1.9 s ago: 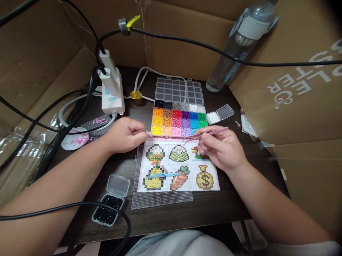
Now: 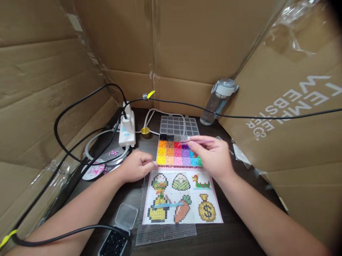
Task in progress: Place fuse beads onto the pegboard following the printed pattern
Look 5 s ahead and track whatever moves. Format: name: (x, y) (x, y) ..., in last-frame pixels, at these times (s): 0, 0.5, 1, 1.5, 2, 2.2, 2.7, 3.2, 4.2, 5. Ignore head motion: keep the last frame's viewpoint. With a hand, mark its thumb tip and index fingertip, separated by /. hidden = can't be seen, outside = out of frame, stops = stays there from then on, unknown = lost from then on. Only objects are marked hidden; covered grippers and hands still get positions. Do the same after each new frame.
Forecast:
pink tweezers: (197, 142) (179, 155) (179, 156) (179, 156) (184, 154) (201, 149) (202, 164) (204, 160) (189, 167) (182, 176)
right hand: (189, 143)/(189, 140) (171, 156)/(171, 155) (172, 156)/(172, 155) (172, 157)/(172, 156) (174, 154)/(175, 155) (191, 147)/(191, 147) (196, 165)/(196, 165) (199, 159)/(202, 161) (186, 167)/(186, 169) (175, 180)/(174, 179)

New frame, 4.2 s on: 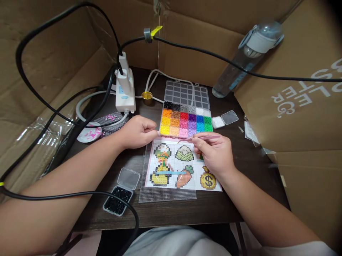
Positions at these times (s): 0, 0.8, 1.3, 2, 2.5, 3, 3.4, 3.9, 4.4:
pink tweezers: (194, 139) (185, 147) (185, 147) (192, 140) (215, 127) (215, 127) (219, 125) (220, 125) (186, 148)
right hand: (191, 138)/(191, 140) (177, 150)/(176, 149) (178, 150)/(176, 149) (185, 141)/(186, 140) (216, 123)/(214, 123) (213, 125)/(213, 125) (212, 124)/(212, 123) (213, 124)/(214, 122) (180, 150)/(176, 149)

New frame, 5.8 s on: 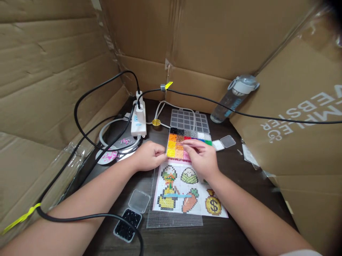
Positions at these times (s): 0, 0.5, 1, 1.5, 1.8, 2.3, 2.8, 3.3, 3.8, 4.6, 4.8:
pink tweezers: (191, 144) (187, 146) (187, 146) (188, 148) (190, 148) (191, 147) (200, 146) (203, 148) (190, 150) (188, 145) (188, 146)
left hand: (165, 157)/(154, 159) (165, 157)/(154, 159) (165, 156)/(154, 158) (168, 149)/(158, 159) (160, 149)/(167, 147) (151, 148)/(150, 150) (150, 149)/(147, 152) (150, 152)/(147, 154) (152, 150)/(147, 152) (155, 133)/(161, 140) (154, 133)/(162, 139)
right hand: (183, 146)/(179, 145) (179, 146)/(177, 145) (179, 146)/(177, 145) (181, 148)/(180, 147) (182, 150)/(182, 147) (183, 147)/(182, 144) (193, 145)/(190, 142) (196, 148)/(194, 145) (183, 149)/(180, 148) (179, 146)/(177, 144) (180, 146)/(178, 145)

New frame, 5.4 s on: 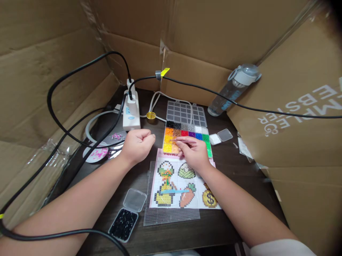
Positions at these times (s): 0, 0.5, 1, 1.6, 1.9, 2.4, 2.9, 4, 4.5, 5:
pink tweezers: (185, 142) (185, 142) (185, 142) (185, 141) (184, 142) (183, 144) (183, 144) (185, 140) (185, 140) (192, 140)
left hand: (155, 135)/(142, 145) (118, 114)/(146, 145) (122, 116)/(146, 131) (131, 108)/(135, 136) (141, 130)/(136, 149) (147, 131)/(152, 132) (154, 133)/(158, 130) (153, 135)/(141, 152) (151, 139)/(138, 151) (150, 139)/(138, 151)
right hand: (176, 142)/(175, 141) (176, 142)/(175, 140) (176, 141)/(174, 139) (177, 141)/(174, 139) (177, 142)/(174, 140) (175, 144)/(171, 141) (174, 145)/(171, 141) (177, 140)/(175, 137) (178, 140)/(175, 137) (182, 139)/(180, 136)

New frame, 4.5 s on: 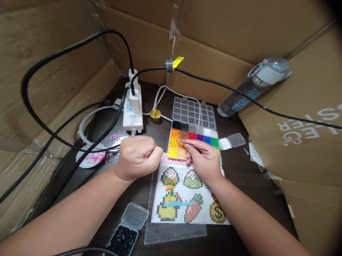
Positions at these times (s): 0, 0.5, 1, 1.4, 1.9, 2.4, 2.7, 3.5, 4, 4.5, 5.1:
pink tweezers: (194, 145) (204, 148) (226, 196) (219, 175) (244, 159) (245, 158) (243, 159) (199, 180) stops
right hand: (186, 145)/(183, 141) (192, 146)/(189, 141) (212, 193)/(211, 193) (208, 174)/(207, 173) (241, 160)/(237, 155) (243, 159)/(239, 154) (238, 161)/(236, 156) (188, 182)/(184, 181) stops

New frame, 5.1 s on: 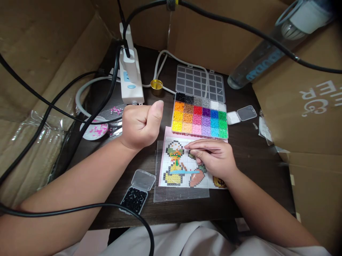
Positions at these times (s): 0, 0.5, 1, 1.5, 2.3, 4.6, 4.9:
pink tweezers: (202, 149) (202, 150) (202, 149) (204, 146) (220, 151) (258, 122) (225, 145)
left hand: (163, 106)/(149, 131) (163, 106)/(149, 131) (167, 108)/(147, 131) (170, 112)/(147, 131) (185, 145)/(188, 146) (166, 108)/(148, 126) unknown
right hand: (190, 151)/(187, 149) (190, 151)/(186, 149) (191, 151)/(187, 149) (193, 148)/(191, 145) (202, 153)/(211, 147) (257, 125)/(253, 121) (215, 147)/(216, 143)

